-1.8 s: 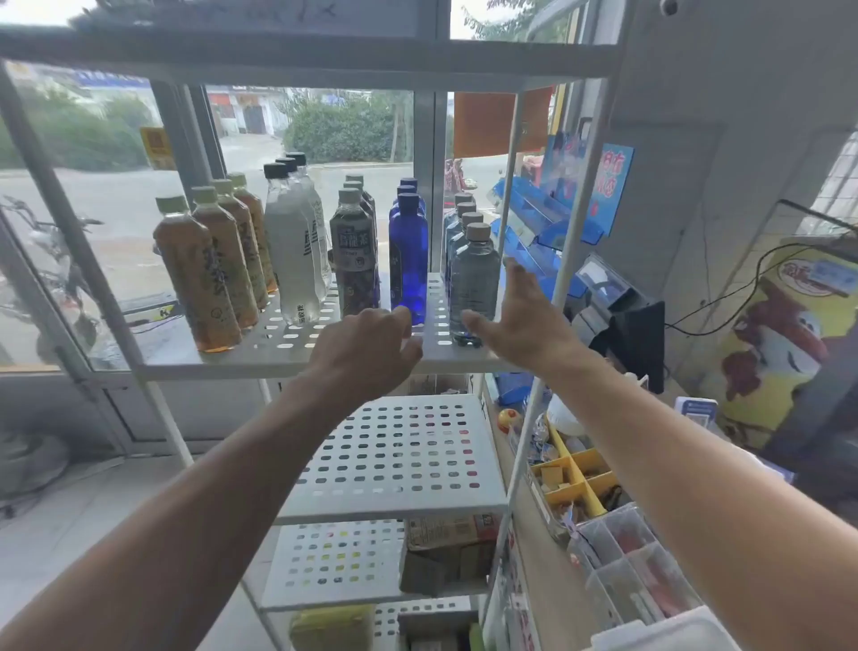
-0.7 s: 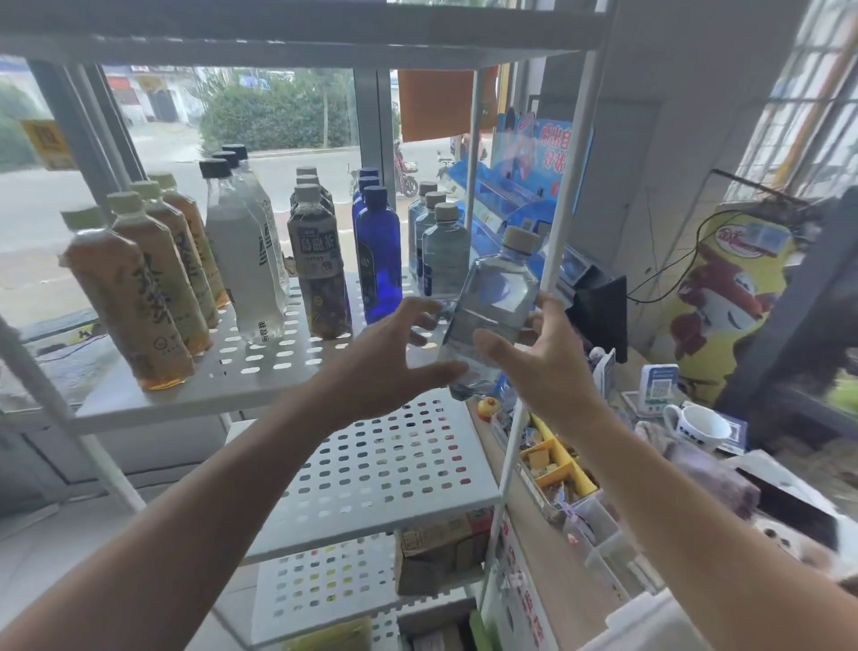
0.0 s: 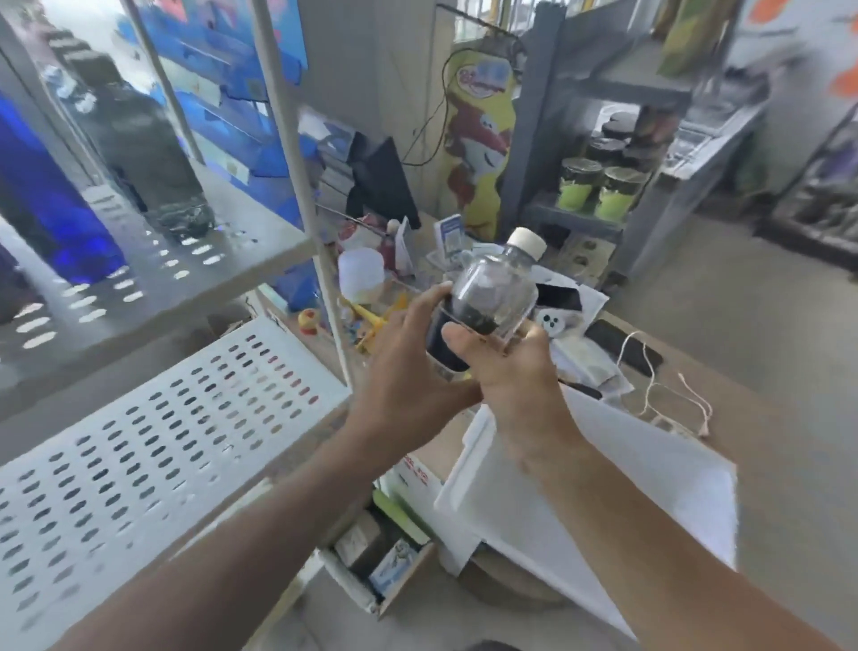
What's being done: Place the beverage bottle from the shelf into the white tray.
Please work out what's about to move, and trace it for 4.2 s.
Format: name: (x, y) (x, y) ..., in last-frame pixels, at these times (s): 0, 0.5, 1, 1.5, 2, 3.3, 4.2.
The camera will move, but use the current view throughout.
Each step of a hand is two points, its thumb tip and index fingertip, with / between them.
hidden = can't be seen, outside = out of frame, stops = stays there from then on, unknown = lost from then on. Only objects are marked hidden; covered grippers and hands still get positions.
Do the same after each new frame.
clear soda bottle with black label: (485, 306) (530, 395) (523, 445) (507, 447) (520, 450) stops
left hand: (503, 385)/(461, 286) (525, 426)/(514, 370) (492, 416)/(488, 399) (493, 415)/(489, 399) (489, 408)/(484, 392) (101, 230)/(100, 228) (91, 214)/(80, 209)
right hand: (444, 328)/(483, 316) (510, 393)/(523, 398) (511, 439)/(524, 450) (500, 439)/(513, 453) (541, 434)/(537, 449) (148, 211)/(154, 150) (119, 196)/(137, 99)

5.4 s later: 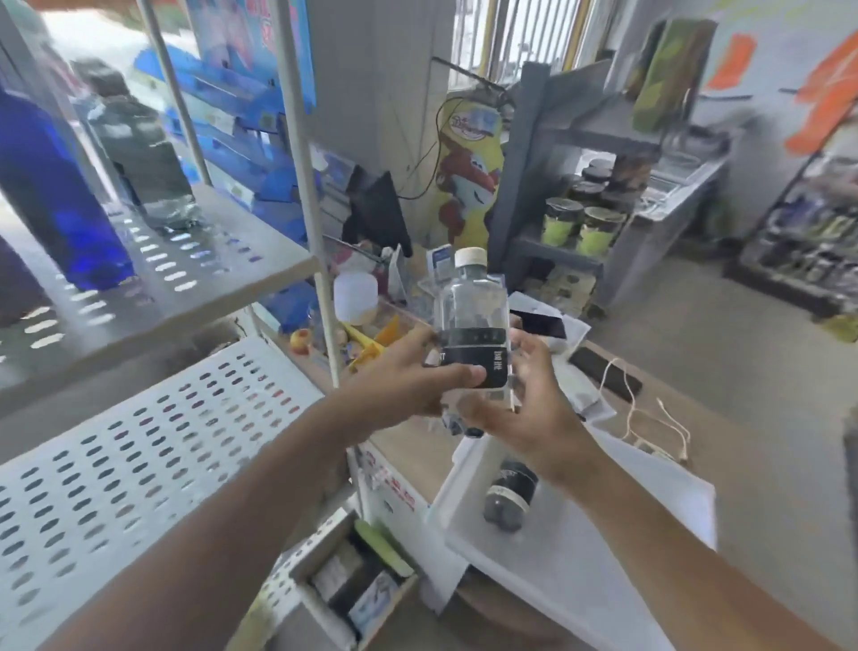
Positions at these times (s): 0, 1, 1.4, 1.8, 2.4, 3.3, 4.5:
clear soda bottle with black label: (473, 341) (564, 498) (545, 489) (535, 487) (535, 488) (536, 497) (536, 497)
left hand: (479, 374)/(464, 346) (533, 470)/(523, 468) (527, 468)/(519, 471) (520, 468)/(512, 474) (517, 460)/(511, 465) (350, 240)/(346, 242) (128, 217)/(126, 222)
right hand: (458, 399)/(494, 333) (545, 518)/(576, 505) (528, 509)/(559, 500) (517, 500)/(551, 492) (539, 490)/(560, 476) (396, 236)/(387, 197) (115, 185)/(151, 112)

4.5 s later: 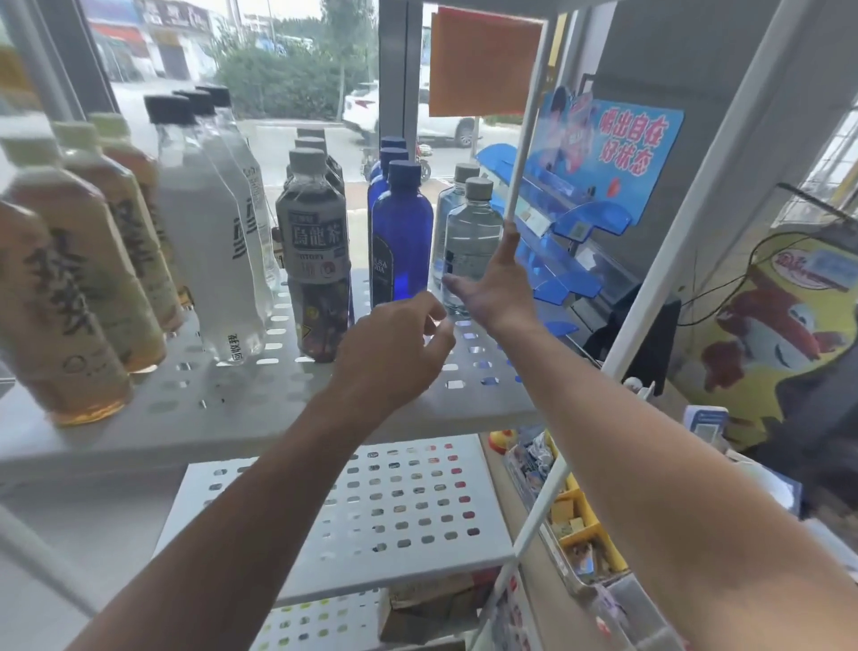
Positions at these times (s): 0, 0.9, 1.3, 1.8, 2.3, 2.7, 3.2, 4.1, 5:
clear soda bottle with black label: (472, 247) (652, 404) outside outside outside outside outside outside outside
left hand: (449, 316)/(442, 316) (670, 399)/(585, 315) outside outside outside outside outside outside (465, 377)/(452, 354)
right hand: (444, 273)/(500, 219) (658, 463)/(644, 352) outside outside outside outside outside outside (486, 302)/(505, 254)

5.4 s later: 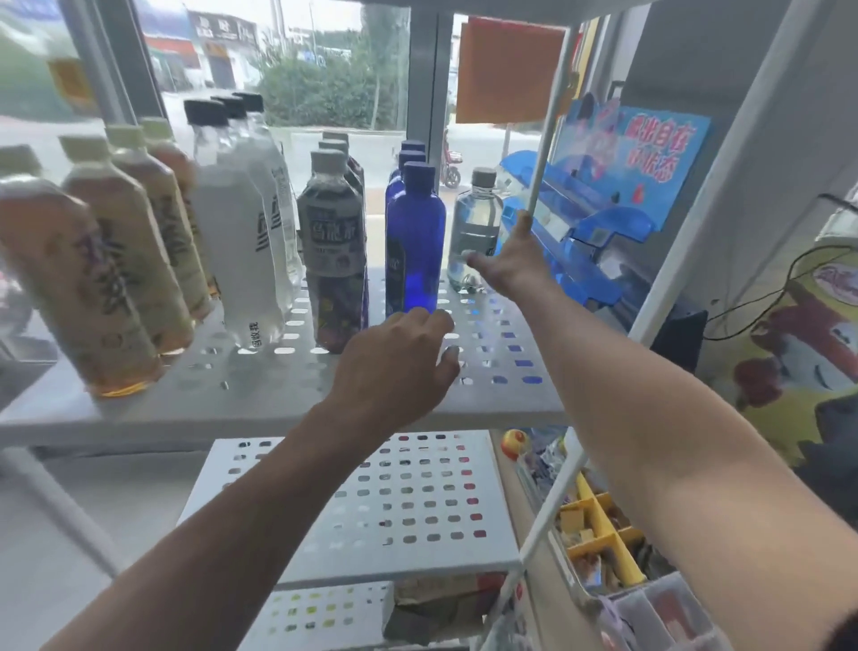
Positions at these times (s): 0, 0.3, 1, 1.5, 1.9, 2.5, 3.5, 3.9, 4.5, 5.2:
clear soda bottle with black label: (475, 232) (475, 232) (528, 306) (775, 633) outside outside outside outside stops
left hand: (452, 343)/(444, 324) (446, 340)/(439, 321) (539, 311)/(487, 272) (825, 626)/(718, 507) outside outside outside outside (622, 582)/(598, 526) (358, 354)/(352, 338)
right hand: (465, 252)/(521, 211) (456, 256)/(492, 233) (477, 329)/(553, 308) outside/(809, 623) outside outside outside outside (663, 602)/(689, 564) (388, 299)/(448, 246)

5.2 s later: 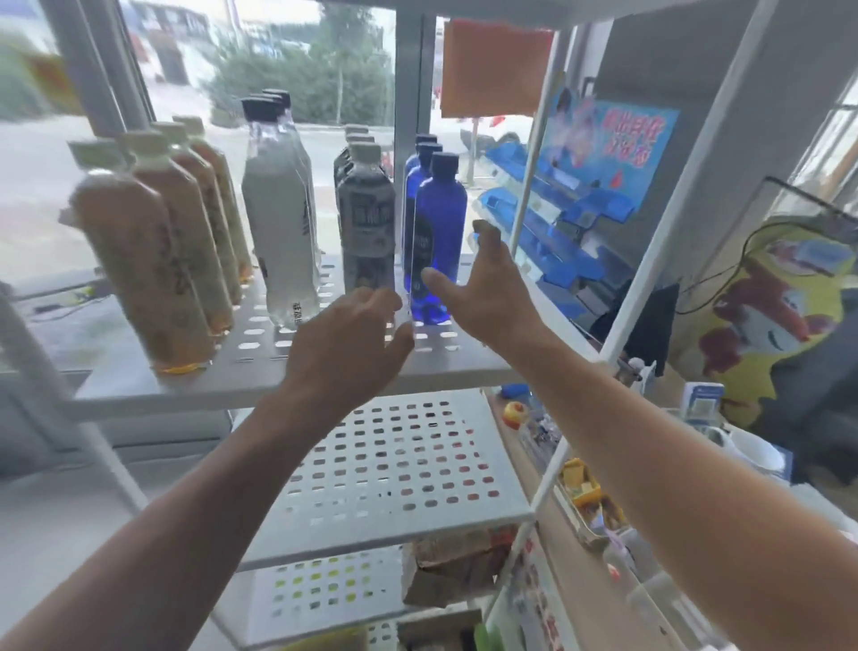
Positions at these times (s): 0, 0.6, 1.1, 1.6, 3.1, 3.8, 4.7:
blue soda bottle: (436, 240) (458, 250) (571, 340) (804, 539) outside outside outside
left hand: (408, 320)/(397, 308) (406, 288)/(400, 279) (583, 316)/(568, 291) (834, 516)/(814, 476) outside outside outside
right hand: (427, 273)/(472, 226) (438, 279)/(476, 253) (571, 387)/(563, 343) (774, 560)/(789, 509) outside outside outside

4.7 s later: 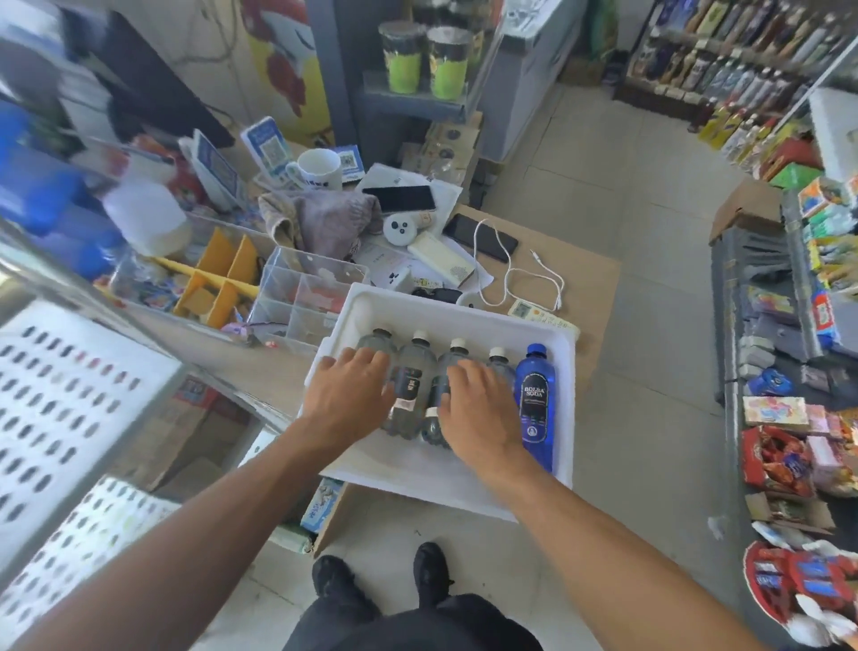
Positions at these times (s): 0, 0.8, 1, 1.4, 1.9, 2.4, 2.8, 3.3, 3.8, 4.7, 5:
blue soda bottle: outside outside outside outside outside outside outside (225, 280) (366, 370) (378, 371) (371, 372)
left hand: (394, 376)/(386, 358) outside outside outside outside outside outside (212, 251)/(214, 222) (342, 344)/(333, 332) (320, 378)/(315, 365) (307, 366)/(301, 350)
right hand: (447, 401)/(453, 386) outside outside outside outside outside outside (171, 331)/(230, 274) (350, 384)/(364, 382) (359, 380)/(391, 379) (351, 373)/(369, 351)

